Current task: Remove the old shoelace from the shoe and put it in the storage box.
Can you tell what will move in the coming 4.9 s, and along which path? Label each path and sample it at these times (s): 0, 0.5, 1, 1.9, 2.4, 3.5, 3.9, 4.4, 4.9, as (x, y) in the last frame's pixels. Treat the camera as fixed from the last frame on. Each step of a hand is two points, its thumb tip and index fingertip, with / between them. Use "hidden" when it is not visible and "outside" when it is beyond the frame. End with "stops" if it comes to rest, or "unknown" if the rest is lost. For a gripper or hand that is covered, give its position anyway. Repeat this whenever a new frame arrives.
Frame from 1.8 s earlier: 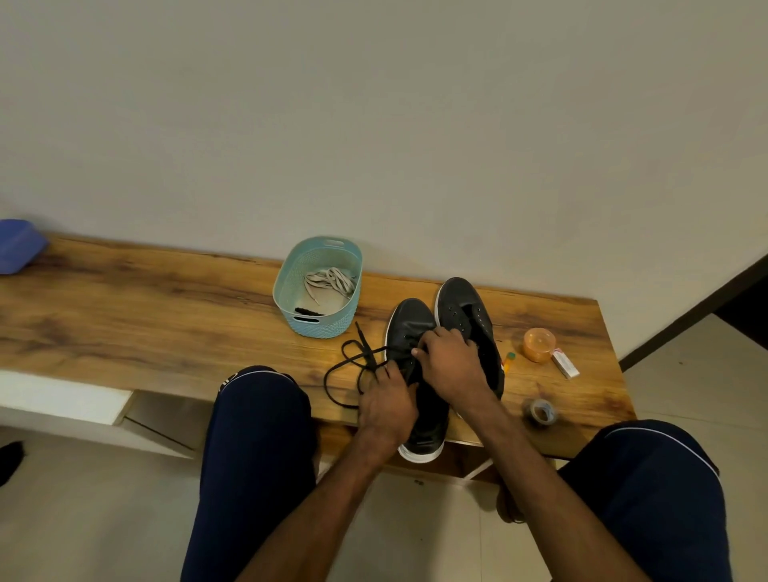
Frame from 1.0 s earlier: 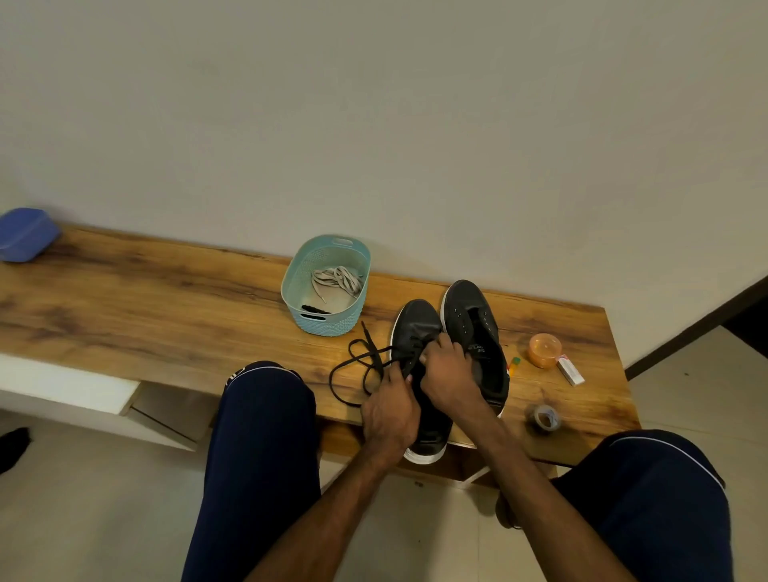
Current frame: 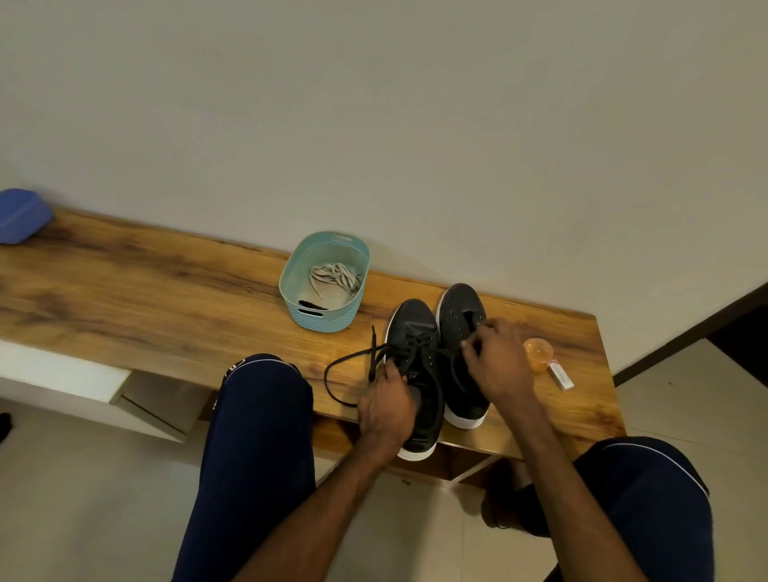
left hand: (404, 374)/(393, 358) (403, 375)/(391, 359) (405, 374)/(393, 358) (410, 368)/(399, 347) (408, 375)/(402, 339) (414, 349)/(418, 341) (400, 338)/(399, 331) (371, 318)/(382, 323) (379, 310)/(386, 314)
right hand: (466, 342)/(469, 344) (465, 322)/(458, 325) (423, 357)/(423, 350) (437, 357)/(433, 348) (448, 328)/(458, 296) (416, 386)/(425, 368) (416, 380)/(425, 360) (427, 384)/(440, 359) (426, 383)/(439, 356)

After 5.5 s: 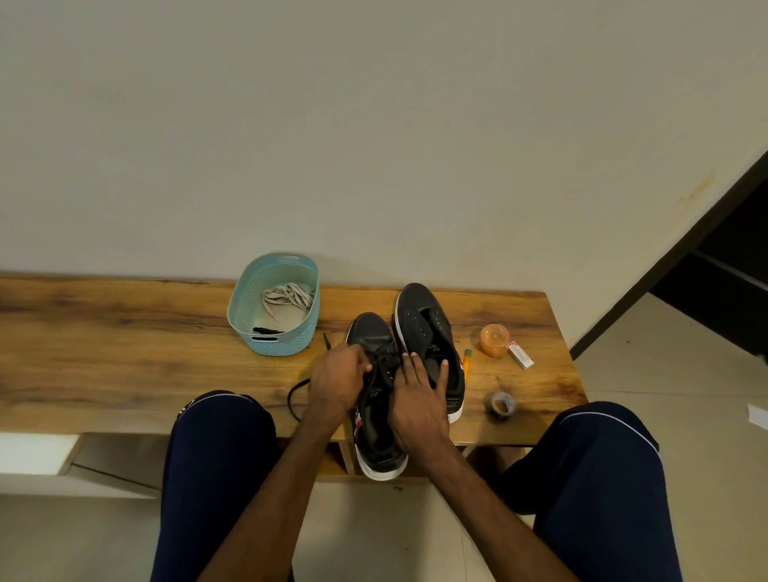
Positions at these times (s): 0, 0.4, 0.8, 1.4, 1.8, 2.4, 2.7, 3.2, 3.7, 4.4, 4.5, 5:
black shoelace: (358, 362) (334, 356) (318, 367) (328, 369) (334, 372) (322, 380) (327, 376) stops
left hand: (367, 356)/(366, 354) (304, 315)/(289, 305) (369, 361)/(371, 357) (325, 355)/(322, 356) (327, 378)/(319, 371) (369, 396)/(351, 373) (375, 397)/(348, 365) (375, 395)/(347, 362) (374, 398)/(345, 365) (370, 403)/(350, 366) stops
right hand: (391, 387)/(400, 357) (391, 387)/(400, 358) (391, 389)/(401, 357) (381, 380)/(379, 348) (381, 376)/(376, 354) (369, 368)/(368, 371) (382, 362)/(392, 376) (406, 333)/(401, 360) (413, 338)/(406, 346) (404, 355)/(401, 359) (430, 332)/(425, 331) (391, 370)/(387, 349)

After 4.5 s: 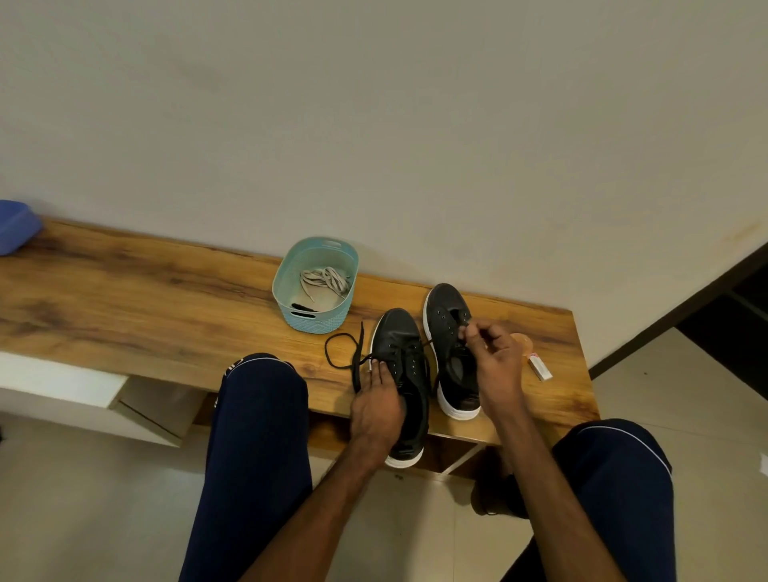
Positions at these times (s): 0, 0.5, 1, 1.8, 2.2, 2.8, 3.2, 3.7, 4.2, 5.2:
black sneaker with white sole: (404, 386) (403, 386) (404, 387) (396, 398) stops
black shoelace: (362, 356) (361, 358) (402, 355) (398, 358) (381, 350) (385, 347) (362, 347) (372, 350) (357, 355) (344, 355)
left hand: (395, 389)/(380, 351) (399, 391)/(380, 354) (391, 389)/(379, 352) (389, 381)/(379, 347) (396, 363)/(396, 350) (401, 354)/(400, 342) (335, 331)/(339, 336) (394, 364)/(391, 361) (333, 342)/(321, 335) (398, 366)/(399, 352)
right hand: (464, 329)/(459, 328) (418, 360)/(416, 341) (480, 331)/(474, 330) (413, 373)/(419, 369) (392, 397)/(408, 369) (401, 391)/(414, 371) (404, 401)/(418, 380) (401, 393)/(426, 361) (401, 404)/(426, 366) (401, 398)/(421, 372)

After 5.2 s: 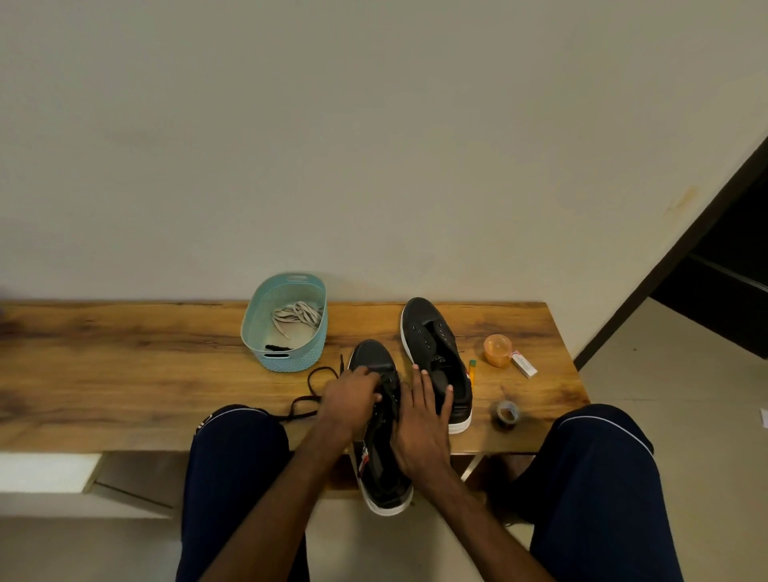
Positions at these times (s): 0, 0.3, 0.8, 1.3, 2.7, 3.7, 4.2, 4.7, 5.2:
black shoelace: (322, 390) (315, 393) (309, 392) (321, 397) (327, 405) (328, 405) (336, 390) (337, 391) (335, 396)
left hand: (379, 391)/(378, 377) (354, 385)/(356, 368) (364, 404)/(333, 377) (374, 433)/(335, 402) (379, 434)/(351, 390) (393, 411)/(355, 389) stops
right hand: (387, 423)/(405, 392) (386, 419)/(403, 389) (383, 394)/(376, 367) (382, 392)/(378, 379) (367, 387)/(373, 396) (385, 377)/(387, 385) (386, 389)/(393, 388) (431, 347)/(420, 354) (395, 388)/(400, 377)

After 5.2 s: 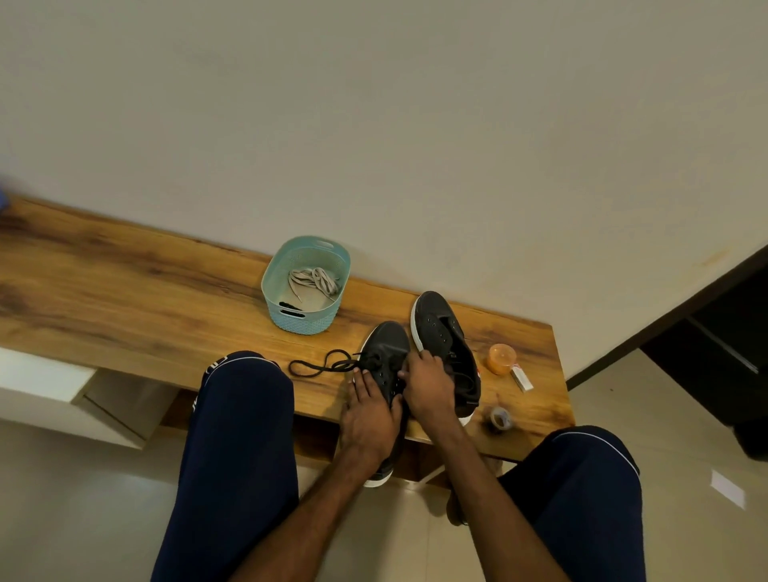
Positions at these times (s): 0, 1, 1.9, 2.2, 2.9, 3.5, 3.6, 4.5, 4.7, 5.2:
black shoelace: (342, 365) (404, 354) (362, 363) (372, 356) (356, 359) (351, 341) (358, 343) (355, 342) (338, 357) (342, 344)
left hand: (398, 395)/(364, 367) (391, 374)/(365, 352) (392, 366)/(394, 364) (377, 344)/(379, 350) (403, 368)/(408, 349) (331, 306)/(326, 307) (345, 313)/(324, 306) (348, 296)/(341, 286) (399, 362)/(400, 344) (287, 280)/(296, 280)
right hand: (402, 370)/(409, 362) (441, 297)/(438, 303) (388, 382)/(400, 369) (387, 391)/(401, 374) (410, 383)/(412, 367) (399, 386)/(409, 365) (398, 382)/(407, 366) (407, 377)/(407, 378) (408, 377)/(407, 376) (421, 376)/(416, 389)

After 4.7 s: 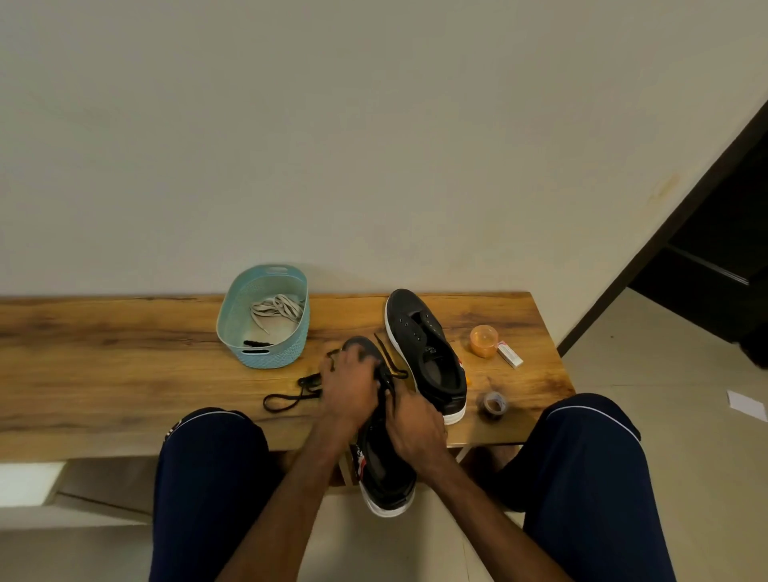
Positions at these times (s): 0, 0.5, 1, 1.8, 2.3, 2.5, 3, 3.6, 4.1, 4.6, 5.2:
black shoelace: (311, 385) (308, 373) (308, 367) (298, 389) (309, 385) (348, 355) (326, 383) (353, 354) (334, 386) (371, 350) (334, 377)
left hand: (376, 375)/(374, 354) (232, 323)/(242, 320) (319, 365)/(320, 371) (352, 378)/(333, 387) (373, 409)/(344, 380) stops
right hand: (386, 388)/(387, 387) (400, 384)/(400, 397) (372, 382)/(357, 364) (359, 383)/(358, 380) (367, 355)/(364, 355) (414, 265)/(415, 270) (374, 377)/(369, 372) (400, 275)/(392, 271) (369, 370)/(373, 365) (384, 316)/(377, 325) (376, 373)/(375, 372)

